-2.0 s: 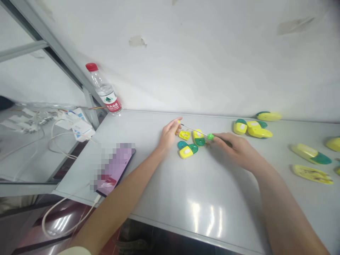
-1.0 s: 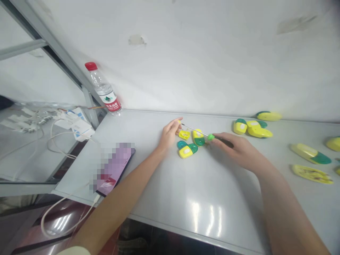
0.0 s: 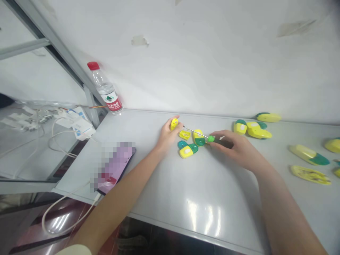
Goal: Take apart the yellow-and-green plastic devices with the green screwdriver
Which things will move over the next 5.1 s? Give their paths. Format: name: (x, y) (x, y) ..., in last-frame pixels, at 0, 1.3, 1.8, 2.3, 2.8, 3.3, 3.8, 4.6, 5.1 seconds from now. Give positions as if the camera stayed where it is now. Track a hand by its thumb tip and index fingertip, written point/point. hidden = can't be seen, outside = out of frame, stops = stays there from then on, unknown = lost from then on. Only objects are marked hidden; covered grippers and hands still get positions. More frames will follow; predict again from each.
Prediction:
right hand: (210, 143)/(209, 138) (211, 142)/(208, 137) (211, 141)/(210, 146) (211, 139)/(207, 138) (211, 139)/(211, 142) (210, 140)/(208, 141) stops

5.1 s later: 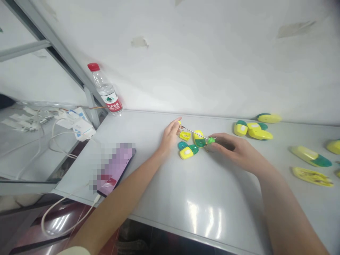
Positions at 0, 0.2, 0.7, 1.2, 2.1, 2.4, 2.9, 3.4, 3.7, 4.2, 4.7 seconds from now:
green-handled screwdriver: (211, 140) (213, 140) (213, 140) (211, 141) (212, 140) (212, 141) (222, 134) (218, 137) (217, 133) stops
yellow-and-green plastic device: (189, 152) (189, 152) (189, 152) (189, 152) (189, 152) (189, 152) (189, 152) (191, 148) (189, 145) (184, 139) (184, 139)
left hand: (177, 121)/(181, 117) (174, 120)/(176, 116) (180, 126)/(180, 115) (180, 126)/(180, 118) (181, 127)/(183, 118) (180, 126)/(181, 119) (169, 124)/(169, 116) (201, 148)/(203, 137) (195, 146)/(200, 137) (188, 138)/(193, 130) (190, 137)/(194, 132)
right hand: (210, 143)/(208, 141) (212, 141)/(208, 139) (211, 141)/(208, 140) (210, 143)/(207, 141) (211, 142)/(207, 140) (211, 142)/(208, 140) (220, 136)/(219, 134) (216, 138)/(216, 131) (201, 148)/(196, 135) (208, 137)/(202, 136) (204, 139)/(203, 131)

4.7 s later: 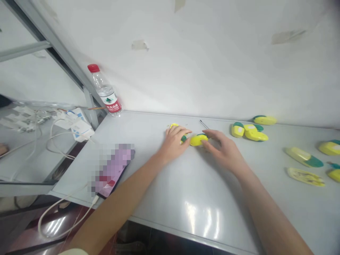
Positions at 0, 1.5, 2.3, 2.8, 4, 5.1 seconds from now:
green-handled screwdriver: (212, 132) (207, 142) (210, 144) (208, 141) (208, 144) (213, 145)
yellow-and-green plastic device: (199, 140) (172, 130) (179, 131) (178, 129) (181, 130) (183, 132)
left hand: (189, 138)/(192, 133) (172, 118)/(180, 117) (178, 121)/(185, 118) (176, 119)/(180, 116) (178, 123)/(183, 121) (180, 125)/(187, 124)
right hand: (202, 140)/(201, 133) (209, 141)/(204, 142) (210, 137)/(214, 156) (211, 139)/(216, 151) (209, 147)/(209, 152) (212, 149)/(209, 148)

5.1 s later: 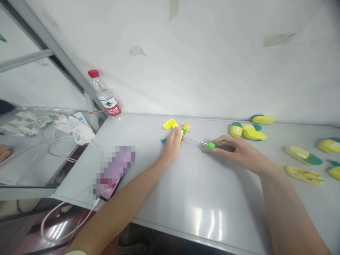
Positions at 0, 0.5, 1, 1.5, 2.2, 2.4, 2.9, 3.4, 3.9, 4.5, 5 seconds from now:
left hand: (179, 126)/(185, 125) (191, 137)/(186, 124) (186, 140)/(187, 131) (184, 142)/(186, 130) stops
right hand: (211, 149)/(208, 148) (211, 150)/(212, 155) (211, 149)/(212, 154) (211, 149)/(211, 149) (212, 146)/(212, 153) (210, 148)/(210, 146) (210, 150)/(209, 150) (213, 150)/(209, 149) (214, 148)/(212, 145) (212, 147)/(213, 157) (211, 151)/(209, 154)

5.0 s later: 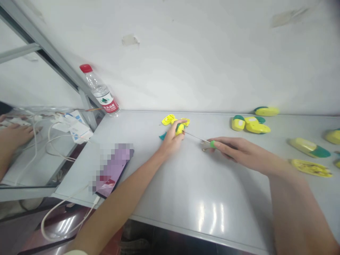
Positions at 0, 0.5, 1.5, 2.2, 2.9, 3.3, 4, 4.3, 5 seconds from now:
green-handled screwdriver: (212, 144) (214, 141) (214, 144) (217, 138) (219, 135) (211, 144) (210, 146) (209, 144) (209, 148)
left hand: (183, 139)/(188, 122) (183, 138)/(186, 121) (184, 138)/(189, 122) (181, 134)/(183, 118) (183, 126)/(182, 117) (176, 121)/(179, 117) (182, 125)/(182, 123) stops
right hand: (211, 146)/(209, 149) (213, 145)/(210, 147) (212, 148)/(209, 149) (220, 140)/(214, 141) (222, 136)/(217, 139) (214, 144)/(207, 144) (208, 140)/(217, 156) (207, 138)/(223, 154) (209, 152)/(214, 158)

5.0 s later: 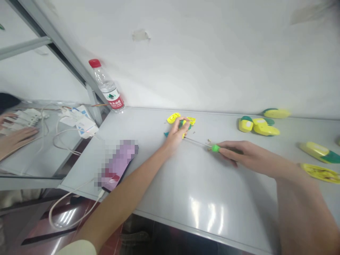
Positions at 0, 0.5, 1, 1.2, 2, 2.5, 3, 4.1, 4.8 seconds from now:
right hand: (216, 152)/(219, 158) (217, 148)/(214, 155) (215, 149)/(212, 150) (214, 147)/(211, 146) (214, 152)/(215, 158) (216, 145)/(213, 151) unknown

